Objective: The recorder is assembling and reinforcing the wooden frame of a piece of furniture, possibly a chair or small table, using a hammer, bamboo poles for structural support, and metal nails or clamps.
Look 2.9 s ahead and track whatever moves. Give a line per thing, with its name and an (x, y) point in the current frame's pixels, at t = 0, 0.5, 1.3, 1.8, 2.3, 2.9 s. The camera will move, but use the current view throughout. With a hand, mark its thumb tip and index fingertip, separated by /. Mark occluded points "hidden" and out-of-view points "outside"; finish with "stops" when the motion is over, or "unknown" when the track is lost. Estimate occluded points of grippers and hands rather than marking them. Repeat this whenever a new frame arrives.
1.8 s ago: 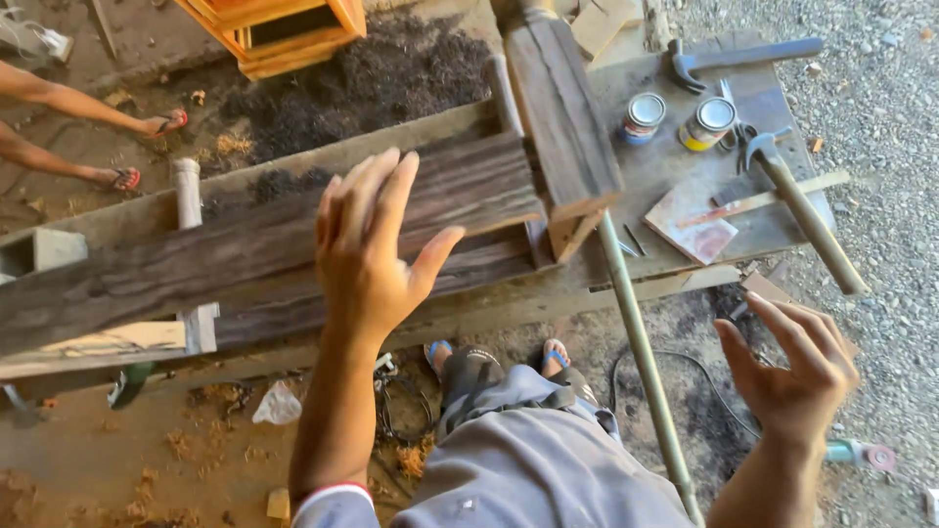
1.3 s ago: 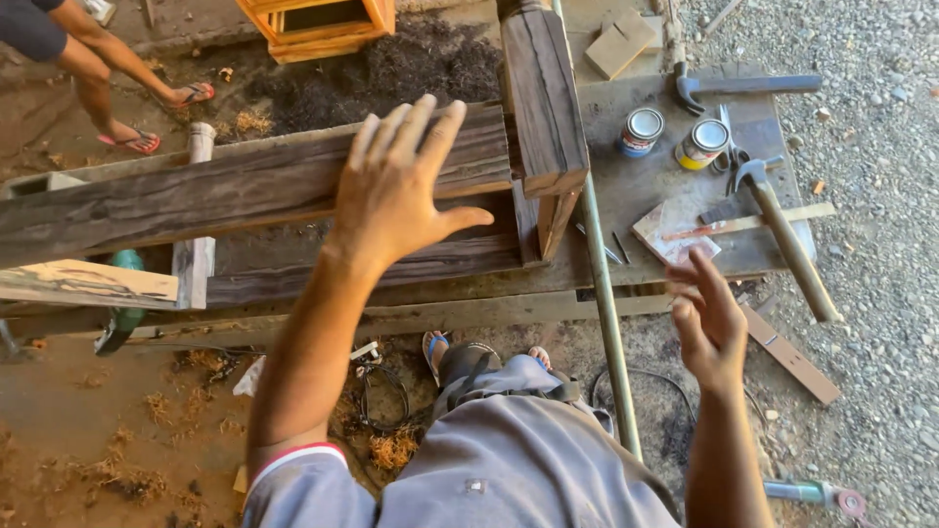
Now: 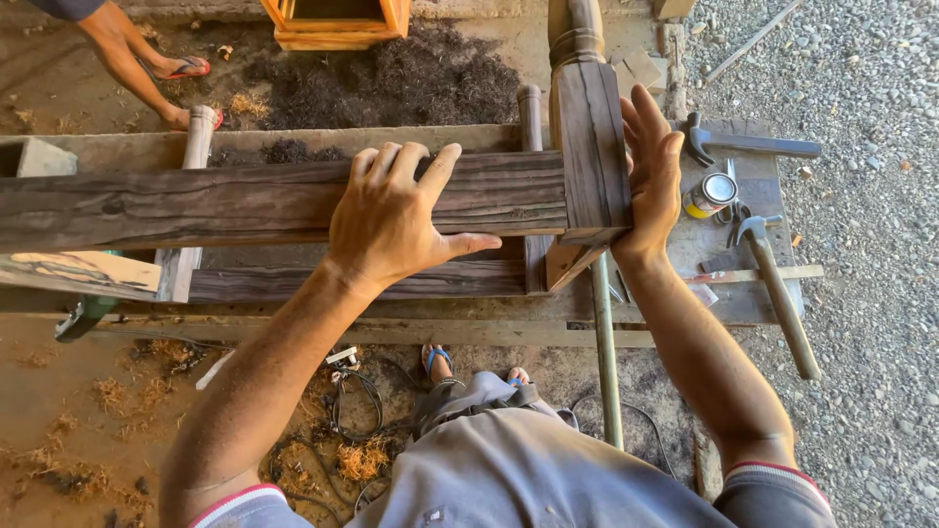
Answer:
left hand: (498, 252)/(450, 147) (567, 247)/(504, 138) (573, 250)/(514, 160) (555, 264)/(511, 142) (539, 245)/(519, 145) (573, 253)/(522, 148)
right hand: (681, 140)/(640, 90) (665, 134)/(656, 96) (610, 210)/(586, 202) (568, 245)/(636, 151) (565, 250)/(638, 158) (565, 244)/(648, 160)

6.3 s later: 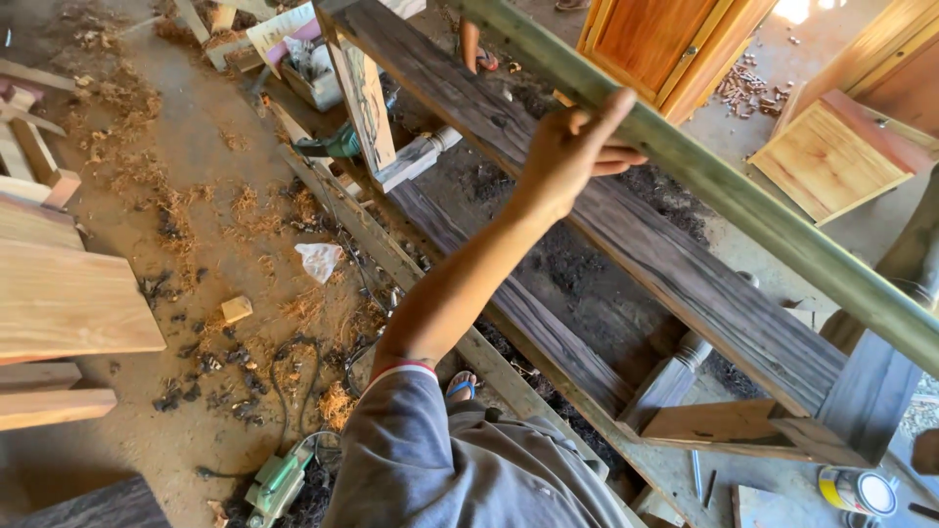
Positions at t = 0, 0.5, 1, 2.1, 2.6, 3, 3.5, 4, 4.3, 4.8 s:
long metal pipe clamp: (704, 176) (668, 175) (703, 240) (632, 218) (600, 116) stops
small light wooden block: (236, 308) (236, 308) (236, 308) (236, 308) (236, 308) (236, 308) (236, 308) (236, 308) (235, 296) (380, 345)
left hand: (621, 100)/(633, 132) (594, 104)/(603, 133) (600, 122)/(602, 147) (719, 217)/(706, 168) (493, 300)/(486, 289) (355, 497)/(353, 512) (267, 383)/(265, 393) (212, 305)/(180, 325) (211, 284)/(175, 303) (316, 313)/(305, 303)

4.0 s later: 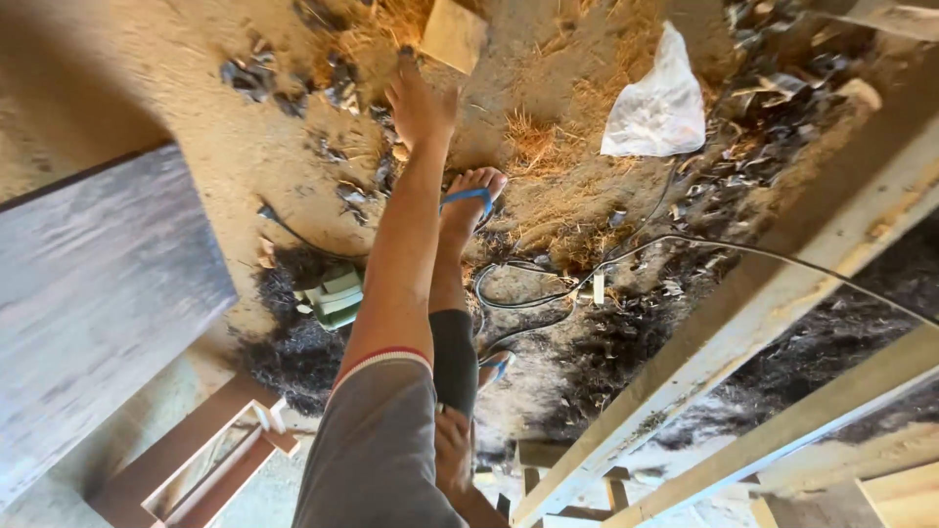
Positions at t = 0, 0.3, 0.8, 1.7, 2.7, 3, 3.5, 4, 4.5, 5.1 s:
small light wooden block: (453, 35) (476, 27) (501, 333) outside outside outside outside (861, 477) (868, 435) (874, 439)
left hand: (462, 91)/(404, 60) (492, 45)/(433, 10) (544, 364)/(550, 328) outside outside outside outside outside outside outside
right hand: (416, 460)/(416, 435) (413, 483)/(412, 460) (456, 481)/(491, 448) outside outside outside outside outside outside outside

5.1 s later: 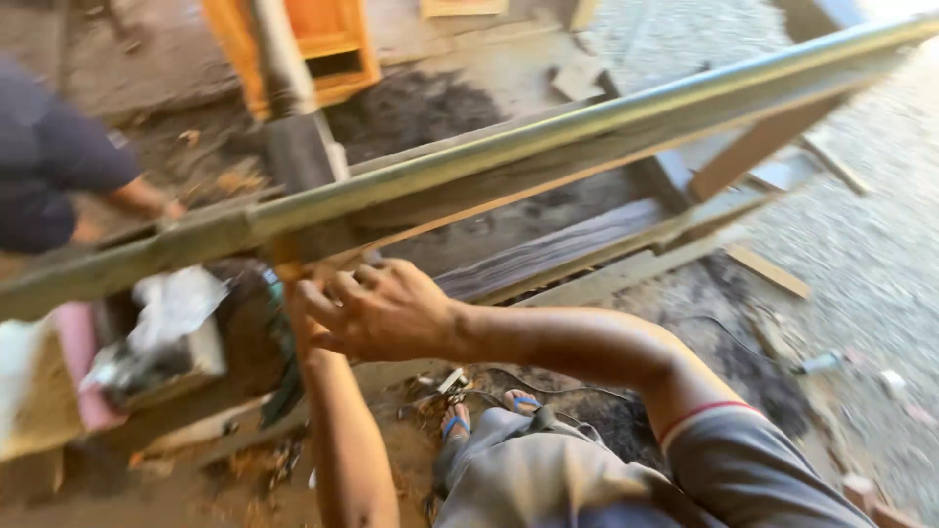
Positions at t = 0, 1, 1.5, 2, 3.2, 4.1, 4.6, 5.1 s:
long metal pipe clamp: (455, 158) (499, 150) (390, 182) (378, 177) (731, 50) (768, 26) (788, 5) hidden
small light wooden block: (286, 261) (299, 261) (323, 251) (312, 246) hidden hidden hidden hidden
left hand: (324, 272)/(308, 242) (327, 284)/(312, 248) (339, 274)/(303, 250) (330, 264)/(311, 254) (746, 93)/(713, 41) (792, 57)/outside (796, 49)/outside unknown
right hand: (326, 328)/(320, 275) (582, 140)/(611, 98) (592, 136)/(612, 103) (596, 121)/(606, 87) (710, 215)/(710, 214) (682, 162)/(697, 152) (705, 154)/(705, 156) (688, 230)/(683, 229)

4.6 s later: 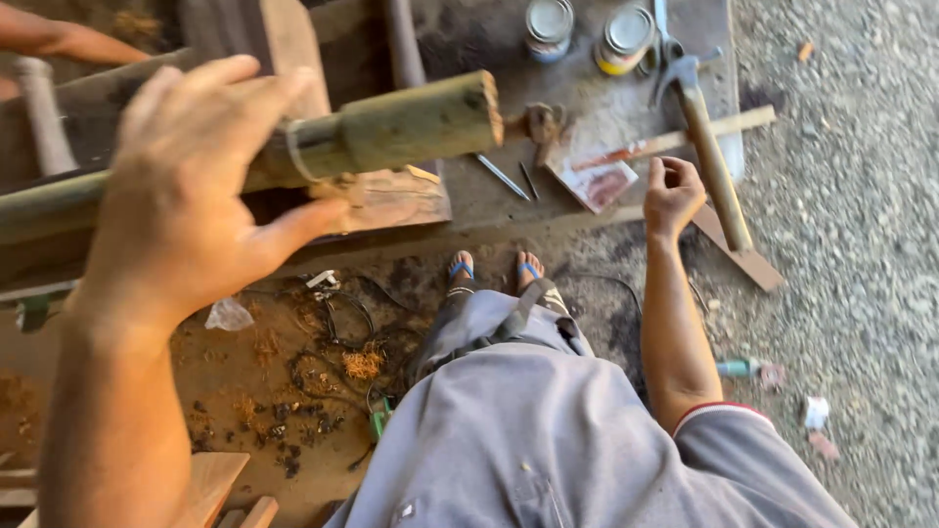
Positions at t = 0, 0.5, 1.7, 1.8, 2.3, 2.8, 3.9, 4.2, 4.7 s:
long metal pipe clamp: (191, 169) hidden hidden hidden hidden hidden (188, 307) (204, 279) (208, 269)
thin dark wooden shim: hidden hidden (422, 286) (422, 286) (422, 286) hidden (445, 238) (447, 247) (440, 263)
right hand: (652, 164)/(656, 167) (552, 275)/(559, 267) (491, 260)/(481, 251) (495, 256)/(484, 244) (493, 246)/(484, 234) (491, 248)/(493, 239) (456, 265)/(454, 235) (454, 278)/(452, 239) (442, 297)/(445, 260)

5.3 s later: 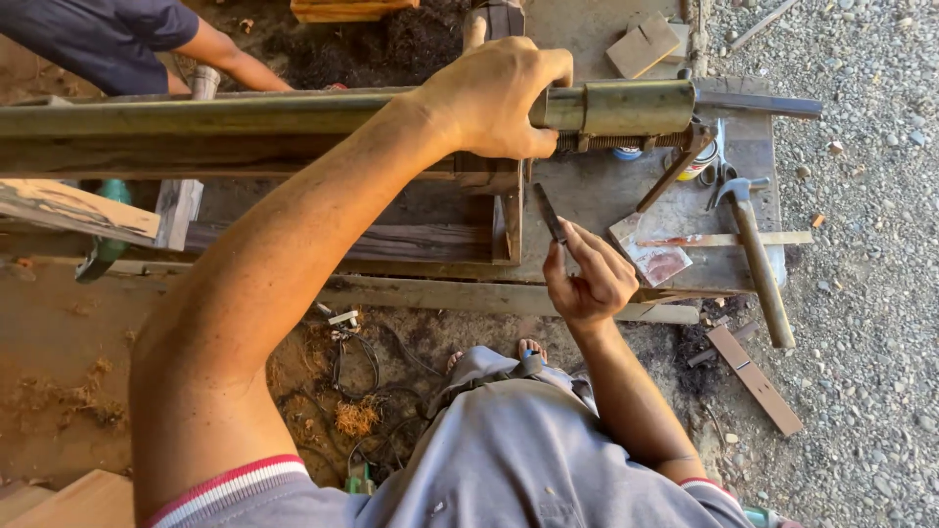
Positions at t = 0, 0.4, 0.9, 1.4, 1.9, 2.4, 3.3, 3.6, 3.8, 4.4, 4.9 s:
long metal pipe clamp: (337, 114) (343, 126) (341, 130) (369, 124) (369, 124) (371, 139) (401, 119) (416, 121) (374, 110) (318, 128) (326, 137)
thin dark wooden shim: (549, 214) (542, 204) (551, 204) (526, 202) (516, 191) (493, 196) (488, 203) (501, 207) (525, 210) (557, 219) (577, 230)
left hand: (544, 143)/(553, 90) (589, 145)/(571, 104) (553, 160)/(573, 110) (493, 232)/(522, 202) (499, 229)/(521, 212) (480, 235)/(495, 208) (478, 229)/(505, 206) (492, 220)/(514, 201) (510, 218)/(533, 193) (556, 200)/(564, 201) (569, 164)/(593, 104)
right hand: (557, 239)/(565, 220) (544, 230)/(552, 216) (549, 230)/(561, 216) (521, 231)/(538, 206) (585, 216)/(544, 221) (648, 142)/(617, 158) (642, 252)/(634, 235) (499, 272)/(529, 225) (528, 239)/(538, 216) (553, 237)/(571, 221) (582, 254)/(590, 248)

